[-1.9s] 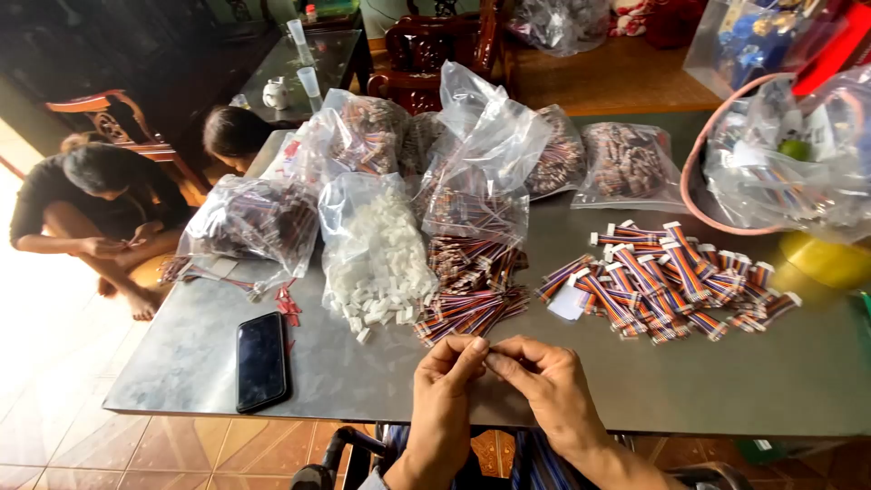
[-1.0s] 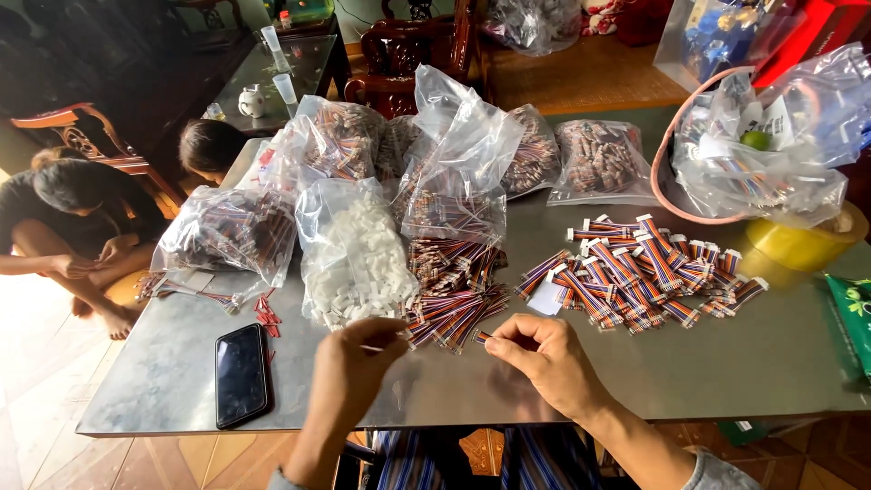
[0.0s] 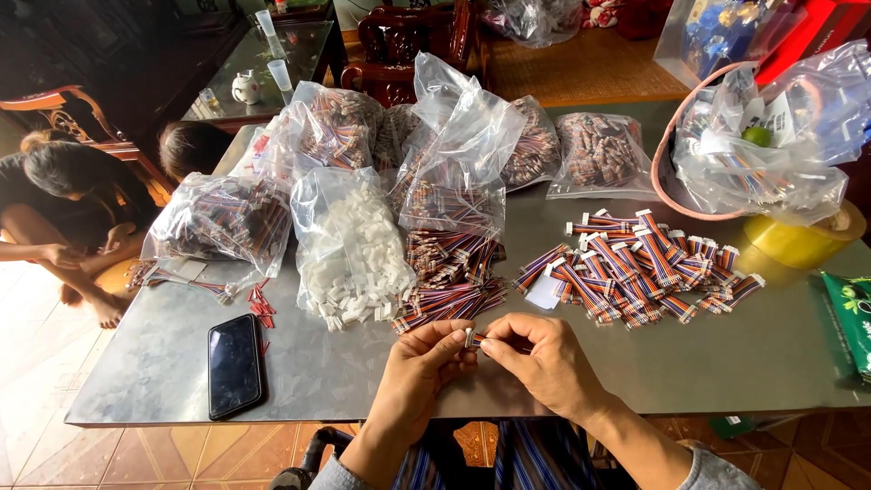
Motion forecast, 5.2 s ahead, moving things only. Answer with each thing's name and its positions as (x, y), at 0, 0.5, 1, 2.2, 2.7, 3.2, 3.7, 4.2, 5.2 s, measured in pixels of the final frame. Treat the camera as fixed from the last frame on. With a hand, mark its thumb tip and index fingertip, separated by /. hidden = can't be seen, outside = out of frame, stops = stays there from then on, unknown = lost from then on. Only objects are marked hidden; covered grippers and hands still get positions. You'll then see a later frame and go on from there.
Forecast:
multicolored ribbon cable: (482, 340) (486, 349) (481, 347) (474, 349) (472, 346) (474, 346) hidden hidden (551, 299)
small white plastic connector: (470, 336) (477, 346) (471, 346) (465, 347) hidden hidden hidden hidden (539, 272)
multicolored ribbon cable: hidden hidden hidden hidden hidden hidden hidden (436, 293) (489, 322)
left hand: (463, 334)/(471, 327) (474, 351)/(479, 333) (468, 348)/(475, 338) (463, 336)/(467, 349) (465, 339)/(469, 353) (467, 340)/(467, 358) (413, 332)/(414, 322) (430, 324)/(434, 316) (480, 358)/(463, 306)
right hand: (484, 343)/(488, 355) (490, 347)/(496, 366) (482, 348)/(486, 364) (471, 355)/(474, 357) (471, 348)/(475, 366) (470, 356)/(471, 370) (518, 322)/(530, 307) (515, 315)/(524, 302) (474, 345)/(481, 351)

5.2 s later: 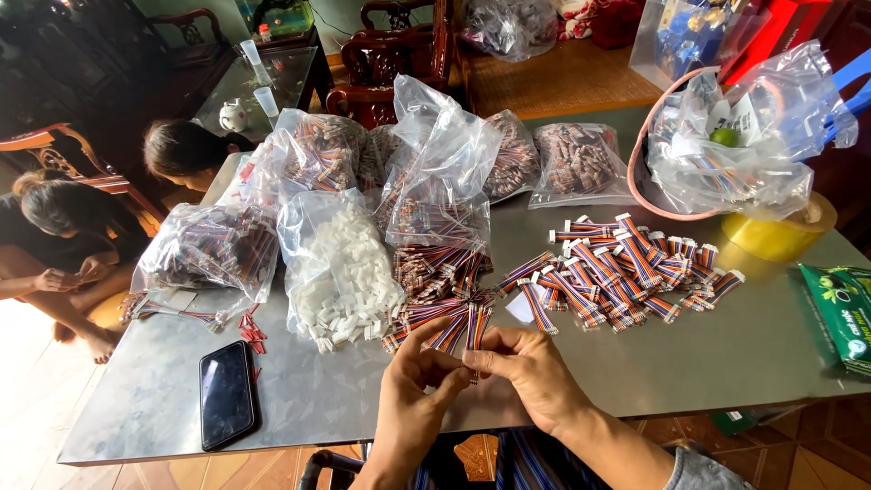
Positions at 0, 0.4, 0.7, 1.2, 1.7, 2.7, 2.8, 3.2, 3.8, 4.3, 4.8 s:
multicolored ribbon cable: (476, 335) (479, 338) (475, 341) (472, 374) (471, 371) (480, 366) (473, 372) (468, 384) (449, 367) (474, 333) (476, 337)
left hand: (470, 372)/(451, 320) (470, 371)/(451, 312) (472, 378)/(453, 315) (463, 355)/(462, 350) (453, 342)/(454, 362) (464, 359)/(462, 363) (462, 356)/(460, 355) (463, 357)/(458, 364) (447, 354)/(445, 363) (361, 341)/(370, 330) (356, 357)/(348, 357)
right hand: (463, 359)/(470, 365) (467, 361)/(467, 358) (465, 359)/(464, 358) (460, 362)/(477, 374) (462, 357)/(473, 370) (470, 352)/(479, 365) (461, 359)/(472, 373) (456, 371)/(473, 387) (452, 367)/(448, 373) (481, 344)/(481, 352) (480, 343)/(484, 356)

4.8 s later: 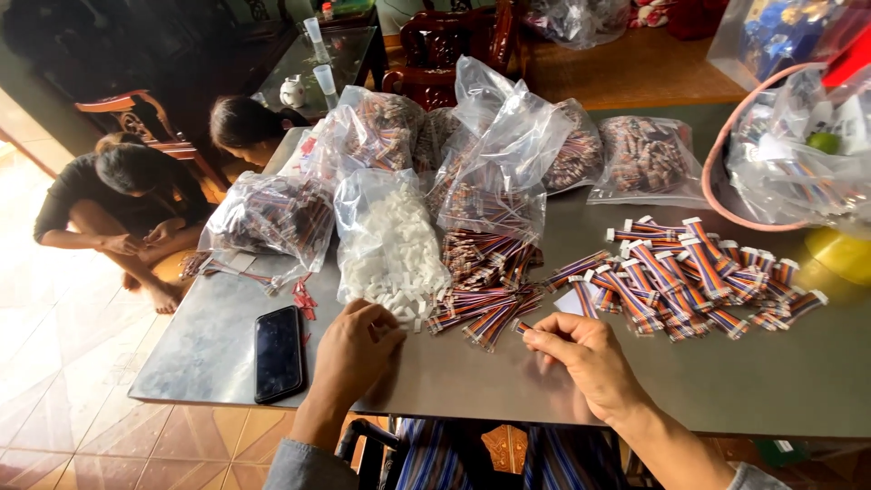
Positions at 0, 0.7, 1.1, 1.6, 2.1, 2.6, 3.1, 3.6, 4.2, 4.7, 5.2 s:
multicolored ribbon cable: (524, 328) (523, 332) (515, 341) (518, 343) (525, 352) (519, 352) (524, 350) (521, 351) (510, 350) (513, 347) (560, 327)
small white plastic connector: hidden (490, 327) (501, 335) (506, 340) (512, 347) (509, 349) (510, 348) (509, 350) hidden hidden hidden
left hand: (402, 333)/(394, 332) (489, 331)/(493, 330) (494, 333)/(503, 322) (498, 337)/(509, 327) (505, 349)/(517, 332) (502, 351)/(512, 339) (503, 352)/(515, 337) (504, 353)/(515, 339) (503, 341)/(505, 359) (501, 338)/(500, 356) (463, 329)/(466, 315)
right hand: (528, 334)/(530, 349) (528, 336)/(524, 346) (516, 345)/(513, 353) (520, 344)/(525, 359) (526, 349)/(533, 366) (519, 355)/(527, 367) (521, 357)/(529, 368) (515, 356)/(524, 366) (510, 351)/(515, 367) (506, 357)/(508, 367) (565, 319)/(569, 320)

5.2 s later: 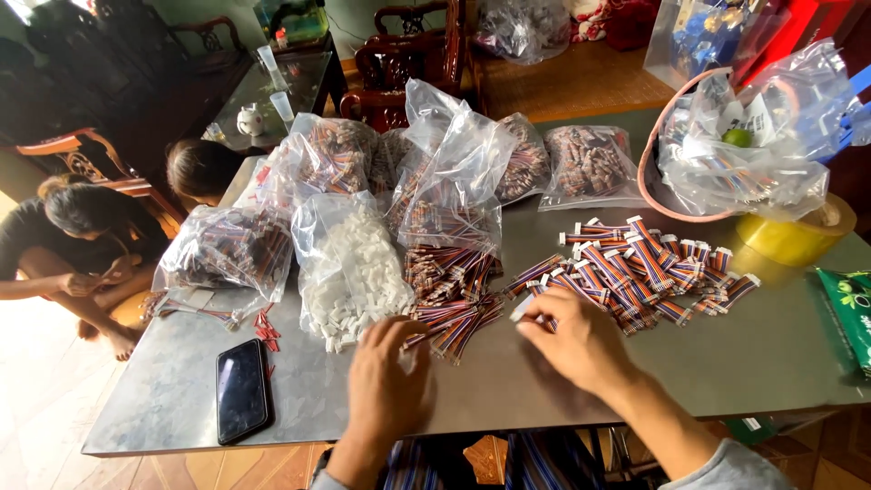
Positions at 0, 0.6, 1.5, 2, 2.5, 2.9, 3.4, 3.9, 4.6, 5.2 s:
multicolored ribbon cable: (517, 335) (561, 311) (576, 328) stops
multicolored ribbon cable: hidden (444, 314) (484, 338) (478, 390) (493, 396) (465, 371) (486, 343) (474, 349) (479, 353) (484, 355)
small white plastic connector: hidden hidden (391, 377) (391, 377) (391, 377) (391, 377) (426, 361) (461, 345) (467, 351) (472, 357)
left hand: (426, 346)/(428, 332) (420, 327)/(431, 316) (480, 374)/(459, 329) (474, 361)/(471, 365) (488, 371)/(479, 374) (462, 358)/(458, 372) (394, 374)/(384, 375) (455, 344)/(463, 334) (462, 349)/(469, 344) (467, 362)/(475, 353)
right hand: (523, 326)/(527, 326) (543, 325)/(555, 309) (473, 356)/(476, 362) (465, 375)/(466, 383) (473, 379)/(489, 396) (467, 372)/(460, 375) (488, 349)/(492, 362) (482, 355)/(476, 358) (481, 356)/(486, 372) (490, 358)/(496, 375)

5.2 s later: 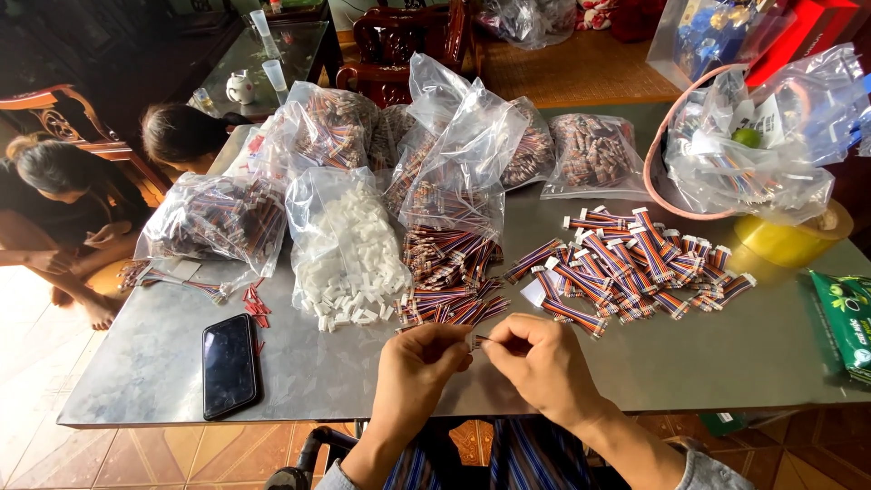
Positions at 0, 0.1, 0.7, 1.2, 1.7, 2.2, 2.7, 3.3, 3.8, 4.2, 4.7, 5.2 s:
multicolored ribbon cable: (483, 340) (483, 342) (482, 344) (469, 344) (468, 345) (473, 347) (515, 320) (564, 288) stops
small white plastic connector: (472, 342) (471, 342) (470, 343) hidden hidden hidden hidden (539, 270) stops
multicolored ribbon cable: hidden hidden hidden hidden hidden hidden hidden (425, 328) (495, 331) (474, 317) (486, 338) (475, 370)
left hand: (465, 347)/(473, 337) (462, 344)/(468, 335) (461, 347)/(471, 336) (457, 332)/(463, 348) (460, 337)/(466, 355) (466, 341)/(468, 361) (435, 354)/(412, 352) (413, 356)/(407, 335) (496, 373)/(470, 356) (479, 350)/(478, 357) (493, 375)/(486, 382) (467, 340)/(465, 346)
right hand: (489, 343)/(495, 360) (482, 342)/(484, 349) (478, 350)/(485, 364) (468, 352)/(470, 353) (470, 345)/(475, 363) (470, 356)/(474, 370) (521, 315)/(528, 300) (464, 372)/(455, 334) (485, 330)/(495, 345) (470, 350)/(470, 345) (480, 337)/(480, 341) (457, 360)/(454, 366)

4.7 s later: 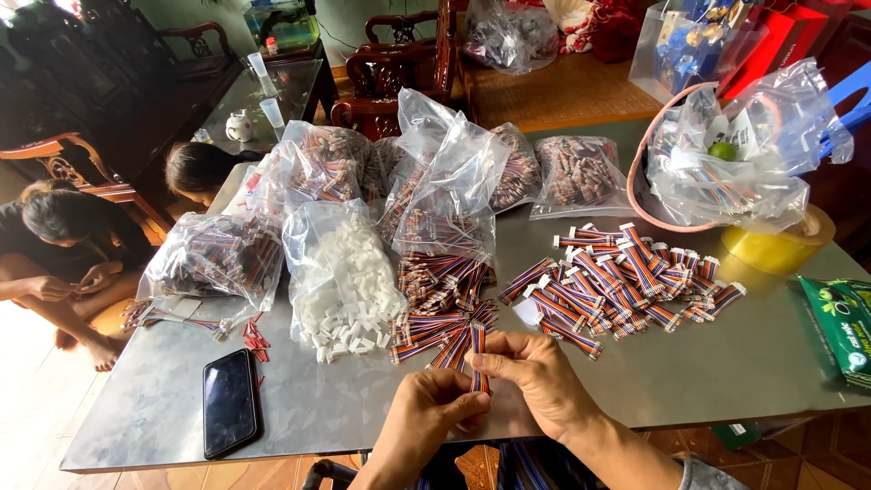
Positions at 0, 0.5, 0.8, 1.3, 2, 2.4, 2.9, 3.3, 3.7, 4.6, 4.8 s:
multicolored ribbon cable: (479, 361) (469, 393) (481, 398) (455, 367) (468, 355) (464, 356) (468, 361) (469, 363) stops
small white plastic connector: hidden hidden hidden hidden (348, 357) (445, 354) (456, 359) (458, 361) (462, 366) stops
left hand: (489, 397)/(482, 404) (460, 363)/(459, 370) (470, 367)/(467, 373) (450, 360)/(448, 371) (365, 348)/(356, 348) (442, 359)/(441, 336) (449, 357)/(456, 350) (451, 359)/(457, 352) (455, 364)/(463, 357) (461, 373)/(466, 362) (457, 372)/(466, 361)
right hand: (472, 360)/(473, 364) (451, 384)/(449, 390) (459, 380)/(475, 397) (457, 373)/(450, 375) (473, 359)/(476, 371) (471, 360)/(475, 372) (469, 365)/(467, 374) (471, 365)/(476, 378) (474, 367)/(486, 387) stops

